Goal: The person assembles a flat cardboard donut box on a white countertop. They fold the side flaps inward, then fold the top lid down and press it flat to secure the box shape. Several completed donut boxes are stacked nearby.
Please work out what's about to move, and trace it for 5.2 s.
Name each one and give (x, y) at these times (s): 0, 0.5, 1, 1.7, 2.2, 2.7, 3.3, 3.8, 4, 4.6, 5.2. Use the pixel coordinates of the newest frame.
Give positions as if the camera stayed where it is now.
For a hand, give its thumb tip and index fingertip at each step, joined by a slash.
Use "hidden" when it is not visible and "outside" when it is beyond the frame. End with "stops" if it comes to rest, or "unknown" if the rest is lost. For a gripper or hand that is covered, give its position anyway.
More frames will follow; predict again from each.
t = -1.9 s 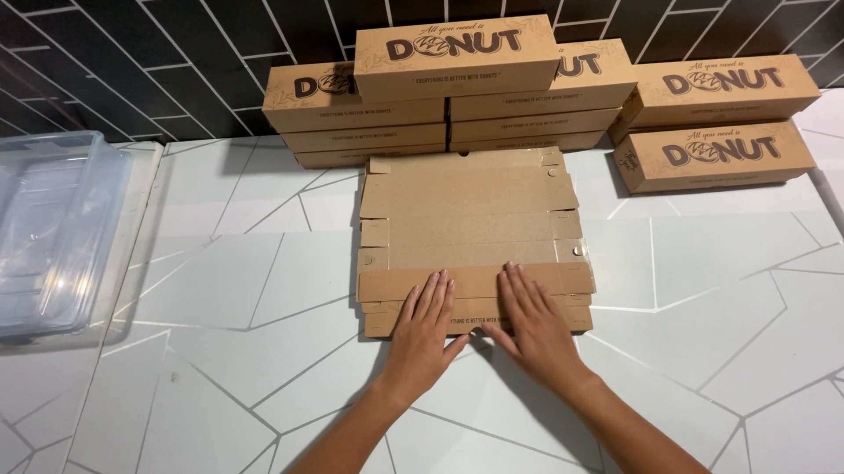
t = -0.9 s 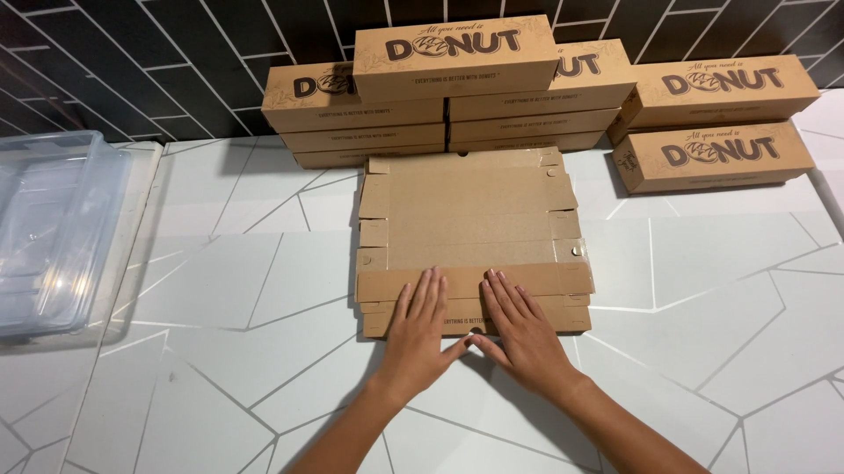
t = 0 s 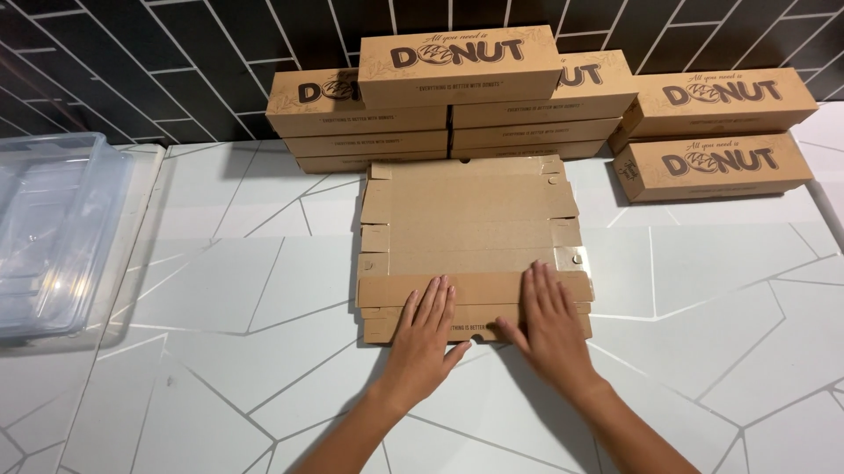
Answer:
flat cardboard donut box: (473, 233) (471, 236) (471, 241) (474, 247) (472, 244) (472, 249) (462, 237) (484, 228) (487, 221) (475, 212) (476, 247)
left hand: (472, 341)/(456, 287) (433, 317)/(407, 271) (396, 309)/(396, 297) (372, 266)/(349, 259) (371, 247)/(358, 242) (377, 249)/(363, 235) (360, 231)/(358, 218) (338, 209)/(354, 199) (343, 208)/(351, 198) (355, 205)/(355, 207) (339, 216)/(368, 215)
right hand: (499, 320)/(526, 270) (525, 317)/(534, 271) (549, 307)/(555, 282) (579, 255)/(596, 245) (567, 223)/(583, 227) (572, 221)/(582, 212) (557, 222)/(554, 199) (607, 194)/(609, 180) (613, 193)/(611, 181) (583, 213)/(579, 199) (571, 233)/(553, 209)

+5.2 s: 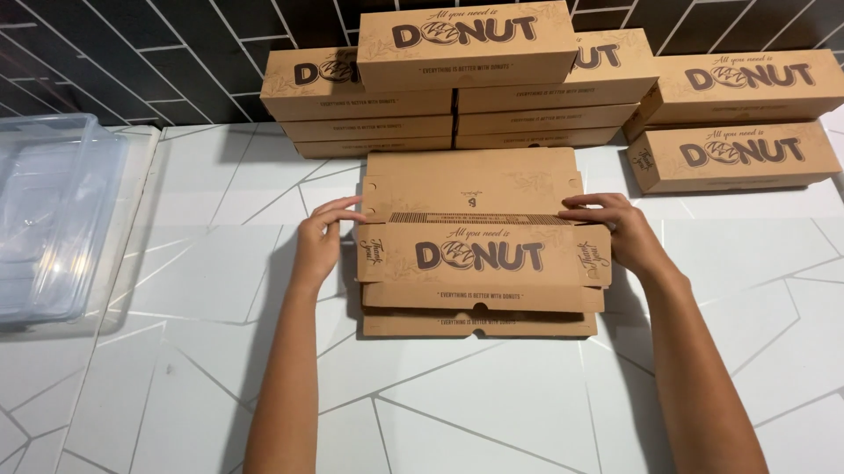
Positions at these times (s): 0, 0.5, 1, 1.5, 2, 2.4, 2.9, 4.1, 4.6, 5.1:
flat cardboard donut box: (480, 250) (479, 253) (472, 261) (471, 229) stops
left hand: (337, 217)/(367, 216) (445, 245)/(445, 216) (456, 262)/(445, 225) (451, 228)/(439, 194) (445, 229)/(440, 194) (445, 226)/(438, 192) (445, 227)/(439, 194) (479, 218)/(461, 186) (472, 218)/(450, 189) (452, 215)/(426, 188)
right hand: (580, 236)/(562, 210) (542, 228)/(533, 200) (461, 274)/(455, 237) (468, 230)/(472, 195) (449, 227)/(456, 192) (458, 216)/(483, 186) (481, 213)/(511, 186) (487, 211)/(502, 180) stops

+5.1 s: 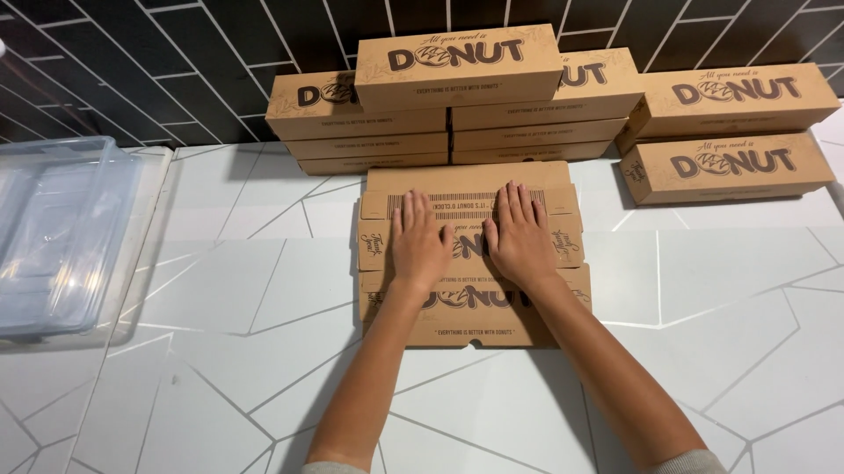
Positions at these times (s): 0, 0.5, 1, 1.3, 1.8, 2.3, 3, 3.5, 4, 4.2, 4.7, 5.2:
left hand: (452, 224)/(427, 199) (444, 230)/(420, 199) (442, 228)/(423, 197) (441, 228)/(422, 196) (441, 227)/(422, 196) (441, 226)/(422, 196) (443, 228)/(424, 197) (459, 232)/(450, 199) (468, 227)/(443, 199) (454, 229)/(441, 200) (424, 225)/(409, 196) (434, 225)/(419, 196)
right hand: (485, 221)/(500, 191) (486, 223)/(500, 192) (490, 228)/(506, 198) (453, 233)/(472, 200) (461, 229)/(484, 199) (457, 225)/(480, 197) (491, 219)/(522, 192) (476, 227)/(497, 193) stops

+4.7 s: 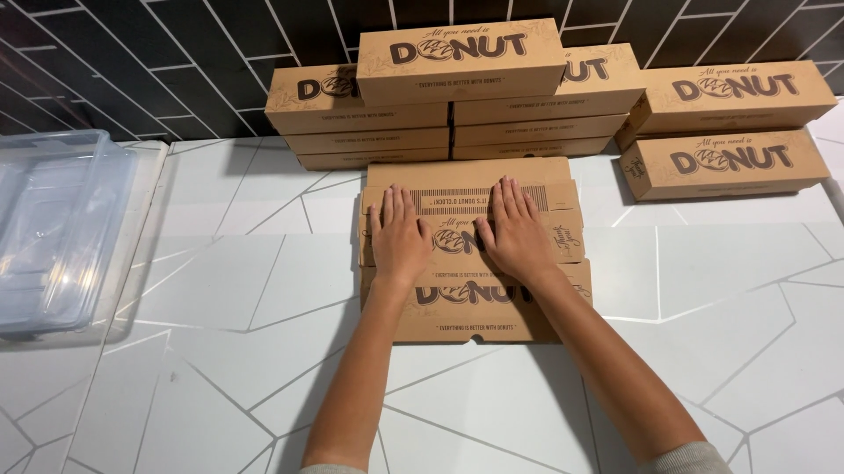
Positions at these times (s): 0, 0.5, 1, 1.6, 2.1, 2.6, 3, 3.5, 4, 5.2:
left hand: (422, 221)/(406, 192) (432, 222)/(417, 192) (432, 221)/(422, 190) (433, 221)/(422, 191) (431, 221)/(421, 191) (434, 221)/(422, 191) (434, 221)/(422, 191) (461, 223)/(447, 196) (444, 221)/(423, 193) (443, 225)/(431, 195)
right hand: (475, 220)/(494, 188) (476, 221)/(494, 188) (453, 225)/(462, 196) (478, 220)/(496, 192) (486, 215)/(507, 188) (498, 211)/(524, 185) (479, 214)/(503, 187) (485, 212)/(508, 186) (483, 212)/(506, 187) (450, 227)/(455, 197)

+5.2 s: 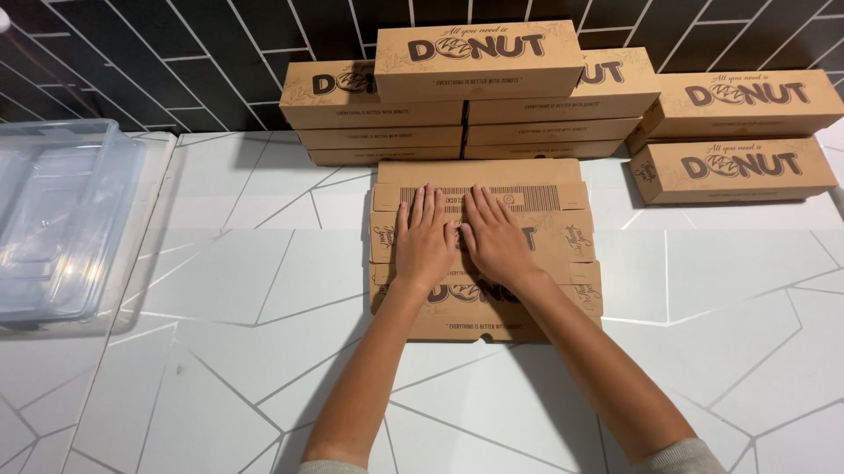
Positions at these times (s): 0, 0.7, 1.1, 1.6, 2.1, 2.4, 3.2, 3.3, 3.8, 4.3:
left hand: (453, 224)/(441, 194) (451, 224)/(439, 194) (451, 224)/(440, 193) (452, 224)/(440, 194) (484, 231)/(481, 199) (464, 222)/(453, 193) (455, 225)/(446, 193) (446, 225)/(437, 194) stops
right hand: (460, 227)/(464, 197) (494, 219)/(511, 194) (466, 221)/(476, 194) (456, 225)/(462, 196) (504, 213)/(517, 187) (504, 214)/(516, 187) (504, 214)/(517, 187) (505, 214)/(518, 187) (463, 223)/(465, 196) (461, 226)/(464, 198)

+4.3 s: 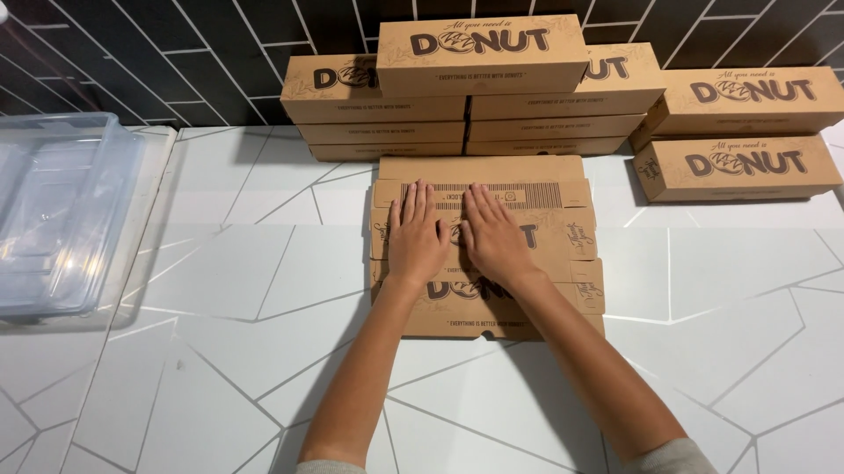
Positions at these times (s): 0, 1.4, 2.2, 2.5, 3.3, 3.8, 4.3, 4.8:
left hand: (442, 222)/(432, 189) (448, 221)/(434, 189) (484, 223)/(459, 192) (471, 214)/(436, 188) (444, 222)/(436, 189) stops
right hand: (460, 224)/(464, 195) (508, 213)/(528, 188) (509, 214)/(528, 187) (509, 215)/(528, 188) (457, 228)/(454, 197) (457, 227)/(455, 196) (453, 227)/(457, 197) (454, 221)/(459, 192)

